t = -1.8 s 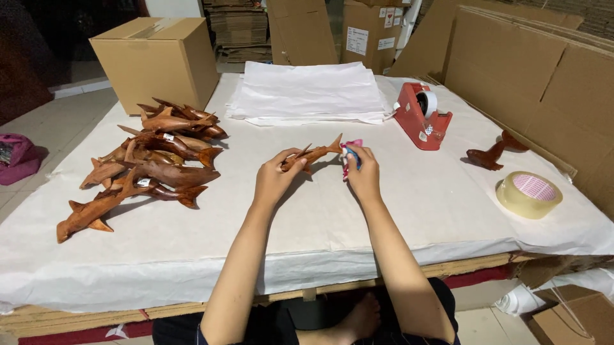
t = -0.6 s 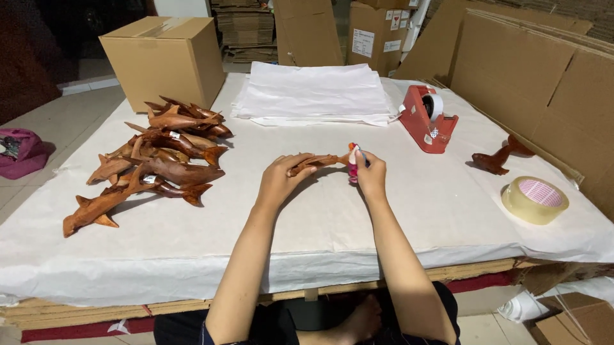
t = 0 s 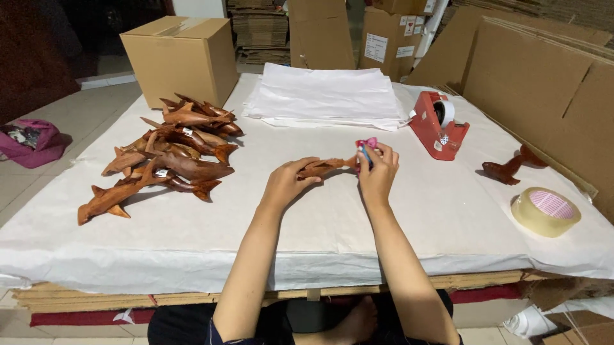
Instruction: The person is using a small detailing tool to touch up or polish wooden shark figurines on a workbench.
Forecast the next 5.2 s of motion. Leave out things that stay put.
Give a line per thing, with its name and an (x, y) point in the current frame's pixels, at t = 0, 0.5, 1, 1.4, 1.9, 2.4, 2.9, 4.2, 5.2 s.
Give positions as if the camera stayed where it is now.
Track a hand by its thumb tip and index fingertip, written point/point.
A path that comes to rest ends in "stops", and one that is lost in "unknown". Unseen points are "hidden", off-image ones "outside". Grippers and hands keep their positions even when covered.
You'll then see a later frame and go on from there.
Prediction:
light wooden hammerhead shark figurine: (321, 167) (316, 173) (317, 173) (314, 174) (322, 175) (324, 171) (314, 162) (295, 153) (322, 172)
pink and blue polishing cloth: (365, 151) (328, 172) (331, 175) (324, 170) (328, 155) (337, 160) (353, 150) (369, 151) (347, 150)
left hand: (320, 180)/(318, 159) (320, 184)/(319, 163) (324, 184)/(323, 163) (324, 183)/(320, 164) (330, 184)/(326, 169) (324, 181)/(328, 160) (314, 171)/(308, 156) (280, 134)/(289, 141) (310, 144)/(332, 161)
right hand: (359, 154)/(363, 147) (327, 175)/(322, 163) (328, 175)/(326, 165) (327, 175)/(319, 167) (332, 166)/(324, 158) (340, 165)/(333, 160) (353, 152)/(353, 144) (375, 152)/(379, 141) (351, 161)/(342, 150)

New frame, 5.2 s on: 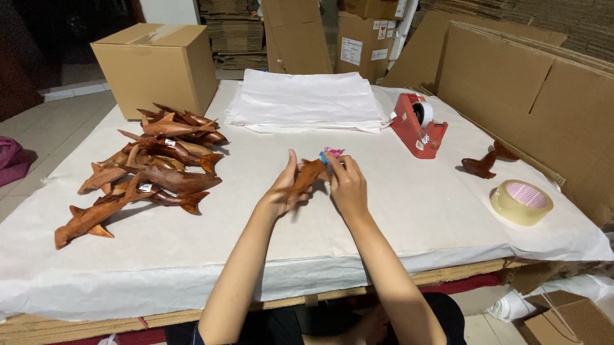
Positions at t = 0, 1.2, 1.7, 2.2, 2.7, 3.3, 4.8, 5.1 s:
light wooden hammerhead shark figurine: (306, 178) (305, 181) (314, 174) (312, 174) (309, 170) (310, 169) (322, 167) (325, 166)
pink and blue polishing cloth: (330, 156) (326, 162) (342, 156) (337, 156) (314, 167) (338, 155) (351, 163) (351, 162)
left hand: (293, 151)/(316, 167) (317, 189)/(313, 161) (318, 188)/(313, 166) (316, 185)/(312, 168) (304, 173)/(307, 164) (311, 179)/(309, 159) (316, 179)/(316, 160) (320, 183)/(320, 160)
right hand: (334, 167)/(325, 156) (324, 171)/(319, 153) (342, 162)/(338, 151) (337, 169)/(331, 154) (317, 177)/(307, 164) (337, 167)/(333, 151) (357, 156)/(354, 145) (359, 153)/(349, 150)

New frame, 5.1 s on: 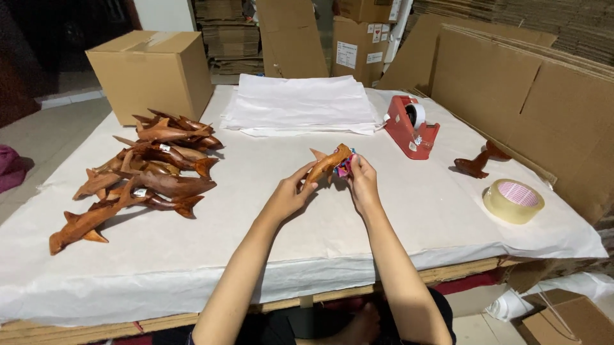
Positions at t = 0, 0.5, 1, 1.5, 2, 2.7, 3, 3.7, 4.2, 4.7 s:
light wooden hammerhead shark figurine: (320, 169) (306, 165) (297, 167) (303, 171) (309, 171) (308, 170) (310, 172) (297, 161) (310, 170) (323, 170)
pink and blue polishing cloth: (346, 165) (331, 172) (347, 161) (330, 167) (335, 173) (337, 170) (339, 167) (355, 160) (336, 171) (352, 167)
left hand: (316, 186)/(315, 163) (297, 179)/(299, 160) (288, 179)/(291, 161) (292, 178)/(299, 162) (300, 178)/(307, 161) (301, 176)/(306, 161) (302, 178)/(307, 163) (288, 171)/(289, 154) (304, 177)/(306, 162) (317, 176)/(315, 162)
right hand: (354, 156)/(344, 152) (329, 165)/(330, 160) (357, 155)/(349, 161) (319, 173)/(324, 151) (327, 174)/(332, 170) (333, 166)/(331, 170) (338, 161)/(334, 169) (355, 154)/(349, 156) (339, 164)/(333, 175) (359, 160)/(348, 169)

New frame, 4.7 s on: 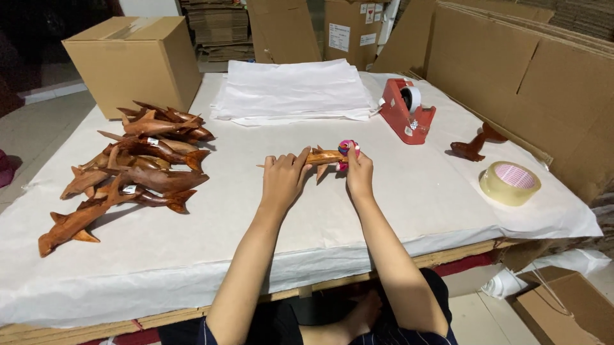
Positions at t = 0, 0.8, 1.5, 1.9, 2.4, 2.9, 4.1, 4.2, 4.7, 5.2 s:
light wooden hammerhead shark figurine: (317, 157) (305, 161) (308, 162) (304, 157) (304, 156) (306, 162) (492, 122) (493, 118) (453, 135) (439, 134)
pink and blue polishing cloth: (346, 153) (331, 152) (332, 153) (329, 154) (352, 151) (332, 156) (517, 149) (512, 133) (479, 132) (453, 132)
left hand: (311, 164)/(308, 149) (307, 165)/(301, 157) (312, 170)/(302, 160) (307, 167)/(295, 156) (304, 165)/(291, 152) (301, 168)/(296, 153) (284, 156)/(279, 148) (288, 160)/(283, 154) (305, 180)/(296, 182) (201, 167)/(188, 146)
right hand: (353, 146)/(343, 156) (330, 151)/(328, 158) (329, 155)/(335, 157) (331, 153)/(330, 152) (350, 151)/(356, 138) (325, 154)/(328, 150) (516, 130)/(530, 131) (499, 120)/(516, 118) (445, 140)/(455, 135) (440, 130)/(446, 128)

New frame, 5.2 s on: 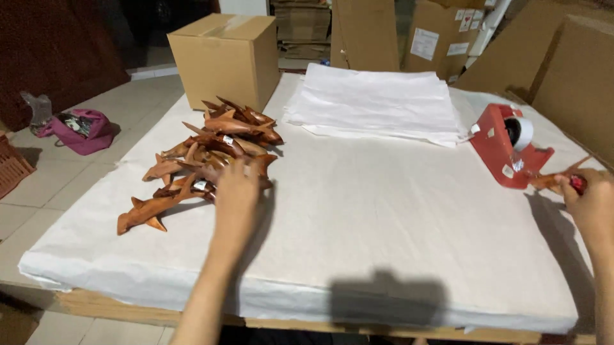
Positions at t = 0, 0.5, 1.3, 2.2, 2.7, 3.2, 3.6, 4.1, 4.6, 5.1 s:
light wooden hammerhead shark figurine: (555, 181) (575, 194) stops
pink and blue polishing cloth: (578, 183) (490, 199) (375, 204) (364, 171) (368, 183) (371, 185) (375, 187) (385, 169) (348, 179) (361, 179)
dark wooden shark figurine with barcode label: (235, 179) (278, 160) (339, 164) (362, 177) (368, 177) (370, 184) (373, 188) (337, 173) (346, 182) (353, 176)
left hand: (270, 183)/(261, 159) (268, 162)/(279, 157) (332, 149)/(333, 139) (366, 164)/(361, 157) (371, 174)/(366, 166) (375, 178)/(370, 163) (379, 185)/(374, 164) (331, 170)/(337, 154) (337, 169)/(345, 159) (342, 168)/(352, 162)
right hand: (558, 177)/(567, 176) (463, 191)/(466, 185) (365, 184)/(363, 174) (401, 191)/(421, 166) unknown

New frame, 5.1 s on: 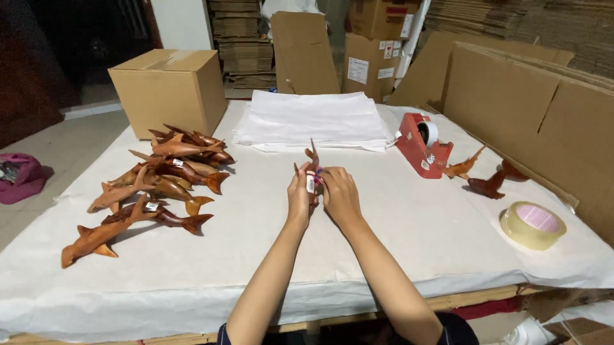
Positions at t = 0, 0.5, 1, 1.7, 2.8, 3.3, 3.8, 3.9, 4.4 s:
pink and blue polishing cloth: (319, 178) (337, 188) (334, 193) (336, 178) (341, 178) (345, 184) (336, 180) (339, 181) (356, 173)
dark wooden shark figurine with barcode label: (312, 180) (329, 176) (330, 184) (313, 182) (321, 185) (322, 189) (321, 186) (323, 187) (318, 184)
left hand: (302, 171)/(309, 167) (325, 176)/(328, 170) (319, 174)/(329, 173) (308, 170)/(310, 171) (316, 173)/(320, 170) (321, 177)/(323, 178) (312, 174)/(317, 171) (316, 173)/(321, 169) (303, 175)/(315, 165)
right hand: (322, 183)/(318, 181) (326, 186)/(325, 193) (322, 190)/(328, 202) (335, 176)/(332, 169) (337, 173)/(335, 168) (333, 183)/(336, 177) (333, 191)/(326, 180) (336, 188)/(332, 182) (364, 175)/(358, 163)

